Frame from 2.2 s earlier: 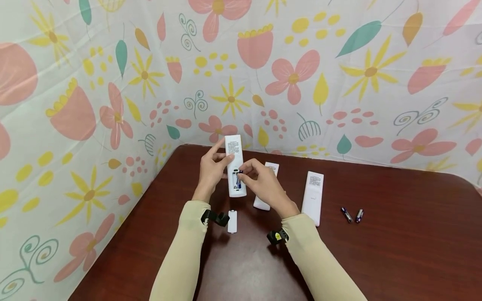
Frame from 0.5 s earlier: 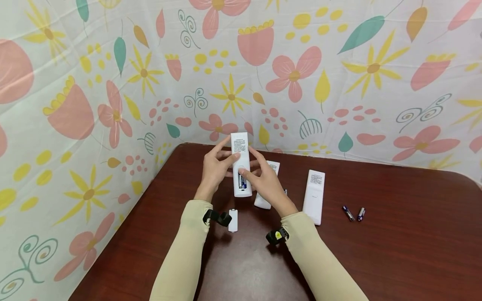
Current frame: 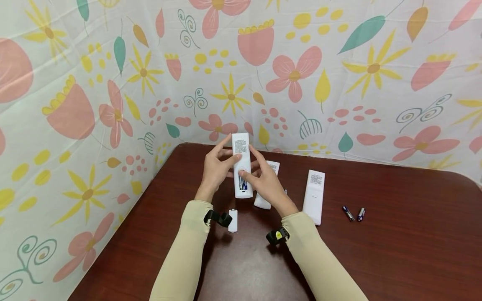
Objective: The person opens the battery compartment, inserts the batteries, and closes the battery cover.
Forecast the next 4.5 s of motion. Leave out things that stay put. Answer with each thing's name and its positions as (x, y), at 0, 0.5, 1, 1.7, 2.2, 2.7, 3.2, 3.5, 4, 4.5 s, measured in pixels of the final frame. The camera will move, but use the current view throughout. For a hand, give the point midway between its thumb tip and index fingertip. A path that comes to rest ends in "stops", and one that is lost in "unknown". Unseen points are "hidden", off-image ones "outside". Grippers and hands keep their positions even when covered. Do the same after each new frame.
white remote control: (242, 166) (242, 166) (242, 166) (241, 165) (241, 166) (240, 165) (235, 165) (233, 163) stops
blue and silver battery: (245, 181) (244, 182) (245, 182) (244, 182) (243, 181) (241, 181) (237, 181) (235, 179) stops
left hand: (243, 143) (245, 145) (245, 144) (244, 144) (244, 144) (242, 145) (236, 144) (233, 143) stops
right hand: (252, 158) (252, 158) (253, 158) (252, 162) (251, 165) (249, 166) (251, 166) (250, 172) (243, 201) (240, 209)

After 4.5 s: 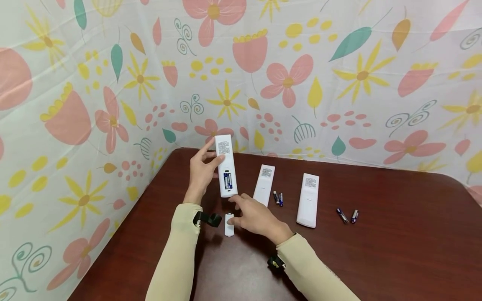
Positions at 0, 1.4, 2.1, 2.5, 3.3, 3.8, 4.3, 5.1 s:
white battery cover: (229, 225) (228, 227) (229, 212) (234, 198) (232, 179) stops
right hand: (236, 212) (237, 221) (235, 206) (241, 192) (240, 174) stops

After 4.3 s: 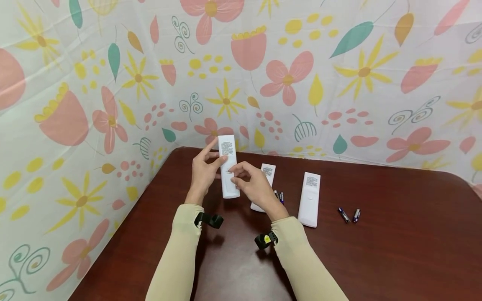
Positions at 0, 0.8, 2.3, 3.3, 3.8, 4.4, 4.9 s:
white remote control: (229, 166) (229, 167) (230, 166) (229, 170) (229, 178) (228, 184) (226, 185)
white battery cover: (230, 182) (231, 183) (231, 183) (229, 186) (228, 193) (227, 198) (225, 199)
left hand: (230, 146) (230, 146) (231, 146) (232, 150) (233, 158) (233, 165) (231, 167)
right hand: (238, 176) (240, 175) (243, 164) (241, 170) (240, 178) (238, 186) (236, 188)

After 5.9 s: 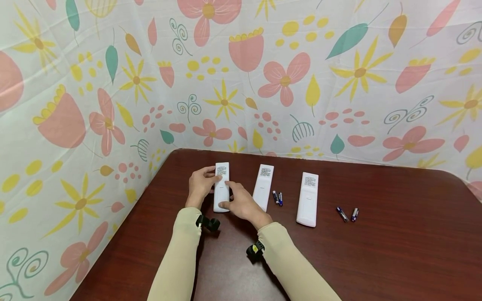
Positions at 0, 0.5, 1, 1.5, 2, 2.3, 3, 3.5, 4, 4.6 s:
right hand: (230, 192) (230, 193) (230, 193) (230, 194) (231, 192) (236, 190) (259, 185) (274, 185) (278, 185) (273, 185)

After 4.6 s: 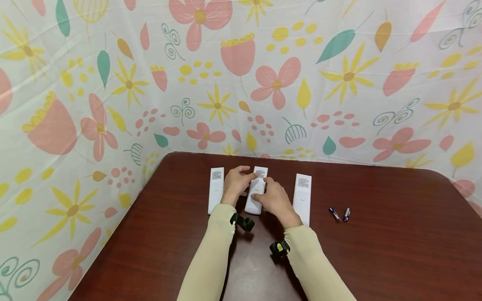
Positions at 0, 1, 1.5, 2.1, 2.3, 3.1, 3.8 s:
white remote control: (257, 190) (255, 184) (256, 181) (260, 179) stops
white battery cover: (254, 202) (255, 198) (257, 196) (262, 194) stops
left hand: (262, 170) (257, 165) (260, 160) (262, 156) stops

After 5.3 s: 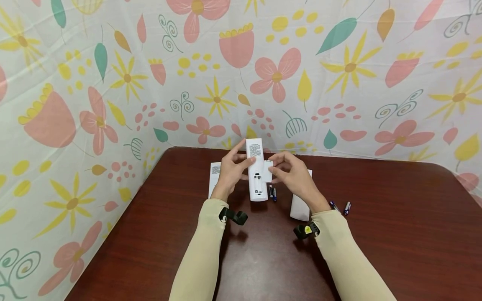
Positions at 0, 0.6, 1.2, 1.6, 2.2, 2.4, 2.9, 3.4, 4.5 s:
white battery cover: (268, 171) (280, 173) (284, 180) stops
right hand: (277, 165) (289, 167) (292, 174) (294, 176) (293, 177) (293, 179) (288, 177) (276, 187) (273, 192)

